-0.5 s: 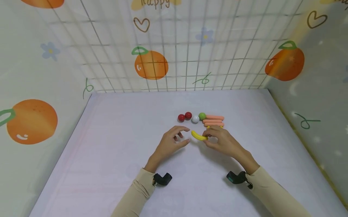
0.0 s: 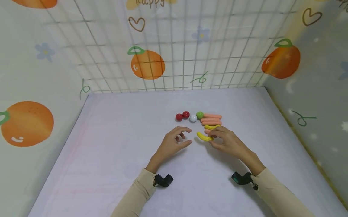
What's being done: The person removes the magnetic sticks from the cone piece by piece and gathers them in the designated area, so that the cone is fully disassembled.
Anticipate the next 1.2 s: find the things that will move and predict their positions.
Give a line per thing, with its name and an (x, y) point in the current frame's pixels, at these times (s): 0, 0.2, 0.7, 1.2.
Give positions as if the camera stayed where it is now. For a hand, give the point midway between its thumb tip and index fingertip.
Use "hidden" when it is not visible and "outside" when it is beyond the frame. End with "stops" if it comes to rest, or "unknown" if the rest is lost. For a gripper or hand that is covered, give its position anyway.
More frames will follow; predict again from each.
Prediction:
yellow curved magnetic stick: (204, 137) (206, 138) (210, 138) (212, 138)
left hand: (190, 136) (194, 136) (197, 135) (198, 136)
right hand: (208, 140) (210, 140) (214, 140) (216, 139)

